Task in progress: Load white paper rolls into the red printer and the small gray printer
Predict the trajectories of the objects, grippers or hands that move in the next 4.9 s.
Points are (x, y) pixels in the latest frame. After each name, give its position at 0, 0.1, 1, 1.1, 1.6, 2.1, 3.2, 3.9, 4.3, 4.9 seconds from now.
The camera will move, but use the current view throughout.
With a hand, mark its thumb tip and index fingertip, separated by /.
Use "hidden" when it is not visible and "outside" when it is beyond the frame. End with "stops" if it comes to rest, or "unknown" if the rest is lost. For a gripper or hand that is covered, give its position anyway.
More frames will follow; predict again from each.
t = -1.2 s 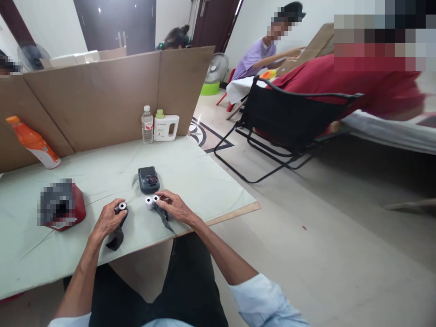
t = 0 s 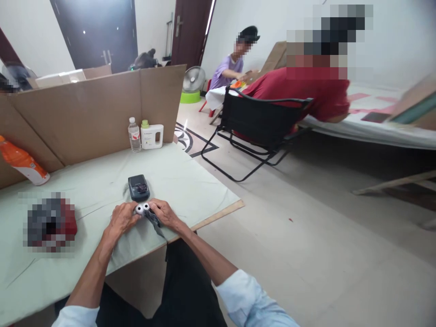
red printer with black lid: (52, 223) (52, 223) (52, 223) (52, 223) (52, 223) (52, 223) (52, 223) (52, 223) (50, 229) (65, 217)
left hand: (138, 215)/(140, 209) (138, 215)/(140, 209) (115, 235)/(106, 220) (116, 237)/(107, 223) (103, 234)/(104, 228) (115, 225)/(113, 215) (131, 206)/(136, 195) (57, 225)/(47, 215) (37, 230)/(39, 225) (57, 216)/(58, 209)
right hand: (149, 203)/(149, 211) (148, 203)/(149, 211) (148, 201)/(144, 205) (148, 201)/(144, 205) (149, 202)/(145, 205) (146, 204)/(143, 205) (149, 190)/(146, 186) (129, 200)/(125, 197) (64, 230)/(59, 225) (82, 222)/(74, 217)

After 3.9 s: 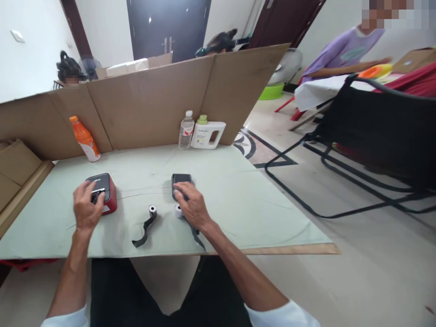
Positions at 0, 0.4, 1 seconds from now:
red printer with black lid: (102, 193) (100, 196) (112, 189)
left hand: (106, 194)/(100, 183) (90, 194)/(90, 189) (106, 187)/(106, 181)
right hand: (173, 192)/(168, 187) (110, 200)/(106, 195) (124, 198)/(118, 192)

